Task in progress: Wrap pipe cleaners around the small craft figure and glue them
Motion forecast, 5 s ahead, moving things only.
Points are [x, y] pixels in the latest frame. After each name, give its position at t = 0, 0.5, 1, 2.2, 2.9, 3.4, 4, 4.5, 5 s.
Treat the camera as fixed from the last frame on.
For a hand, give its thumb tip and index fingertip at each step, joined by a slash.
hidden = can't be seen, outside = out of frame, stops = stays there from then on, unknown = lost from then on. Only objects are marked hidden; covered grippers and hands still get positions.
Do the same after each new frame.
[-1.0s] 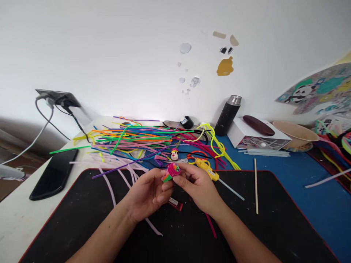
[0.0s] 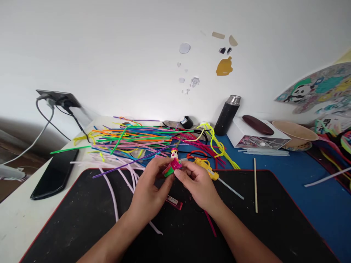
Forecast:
left hand: [174, 175]/[175, 162] [176, 177]/[175, 161] [176, 179]/[169, 166] [174, 168]/[169, 164] [175, 168]/[170, 165] [174, 169]/[171, 163] [174, 172]/[173, 165] [177, 171]/[173, 162] [180, 180]/[175, 168]
right hand: [173, 169]/[173, 169] [174, 169]/[172, 173] [175, 168]/[171, 172] [175, 170]/[174, 177] [176, 169]/[176, 177] [175, 167]/[178, 177] [177, 168]/[174, 167] [178, 165]/[178, 168] [175, 167]/[179, 171]

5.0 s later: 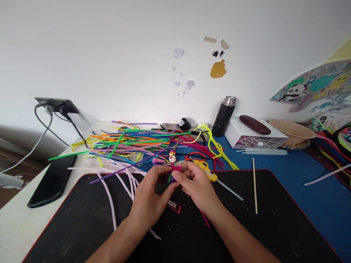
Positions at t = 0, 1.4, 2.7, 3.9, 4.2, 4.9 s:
coil of thin copper wire: [101, 159] [101, 159] [101, 159] [101, 159] [101, 161] [149, 149]
left hand: [177, 183]/[172, 171] [171, 171]/[167, 166] [171, 172]/[170, 169] [109, 159]/[105, 158] [108, 164]/[104, 166] [140, 146]/[140, 153]

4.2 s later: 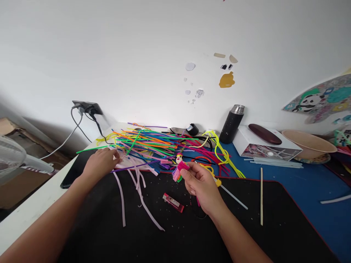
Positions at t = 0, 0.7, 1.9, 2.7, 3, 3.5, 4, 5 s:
magenta-wrapped pipe cleaner bundle: [180, 170] [182, 168] [187, 164] stops
coil of thin copper wire: [117, 156] [159, 148] [177, 165] [177, 165] [175, 163] [172, 159] stops
left hand: [122, 159]/[119, 161] [153, 144]/[152, 150] [170, 162]/[171, 167] [171, 164]/[173, 166] [168, 162]/[170, 164] [164, 169]/[177, 166] [164, 170]/[179, 168] [166, 171]/[176, 170]
right hand: [181, 168]/[181, 168] [183, 164]/[183, 169] [187, 160]/[191, 169] [187, 160]/[190, 169] [187, 160]/[192, 170] [187, 160]/[190, 167] [187, 160]/[192, 170] [186, 161]/[188, 168]

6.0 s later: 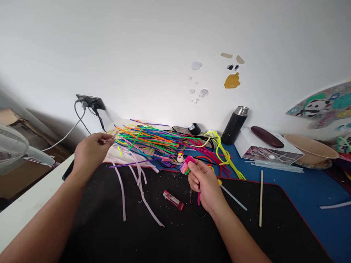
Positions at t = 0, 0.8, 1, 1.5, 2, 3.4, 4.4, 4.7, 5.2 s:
magenta-wrapped pipe cleaner bundle: [188, 164] [187, 165] [185, 165] [184, 167] [181, 169] [173, 167] [174, 167] [175, 169] [176, 170]
coil of thin copper wire: [111, 136] [121, 125] [122, 123] [126, 123] stops
right hand: [189, 161]/[188, 166] [187, 160]/[187, 166] [186, 161]/[187, 167] [184, 162]/[187, 170] [183, 164]/[183, 169] [179, 170]/[179, 178] [179, 169]/[179, 177] [178, 169]/[178, 177] [178, 168]/[179, 173]

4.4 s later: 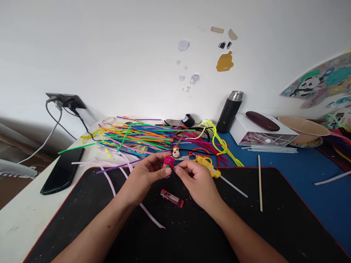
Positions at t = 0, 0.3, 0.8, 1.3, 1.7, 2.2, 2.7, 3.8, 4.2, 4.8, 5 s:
magenta-wrapped pipe cleaner bundle: [169, 164] [170, 166] [171, 168] [173, 169] [175, 167] [175, 165] [172, 165] [171, 165] [171, 166] [174, 170] [176, 167]
left hand: [173, 170]/[170, 157] [172, 170]/[171, 158] [171, 171]/[174, 158] [170, 163]/[179, 159] [180, 177]/[175, 159] [174, 172]/[175, 152] [173, 171]/[174, 158] [173, 170]/[172, 158] [174, 169]/[173, 159] [171, 171]/[177, 161] [171, 169]/[178, 158]

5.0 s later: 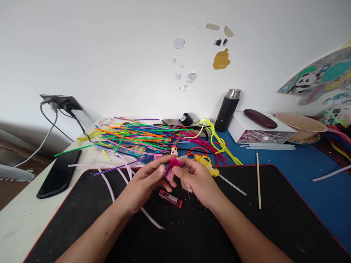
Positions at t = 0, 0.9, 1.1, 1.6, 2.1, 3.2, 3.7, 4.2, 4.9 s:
magenta-wrapped pipe cleaner bundle: [173, 167] [168, 165] [167, 164] [167, 166] [168, 166] [169, 169] [170, 167] stops
left hand: [168, 169]/[176, 158] [171, 171]/[170, 155] [170, 171]/[170, 156] [173, 172]/[170, 159] [170, 171]/[170, 158] [171, 178]/[176, 158] [172, 175]/[176, 158] [173, 174]/[171, 150] [172, 170]/[172, 158]
right hand: [172, 165]/[172, 169] [169, 168]/[175, 175] [171, 168]/[176, 176] [174, 167]/[177, 175] [173, 167]/[175, 175] [169, 170]/[168, 173] [170, 170]/[170, 172] [170, 169]/[173, 171] [170, 168]/[176, 174]

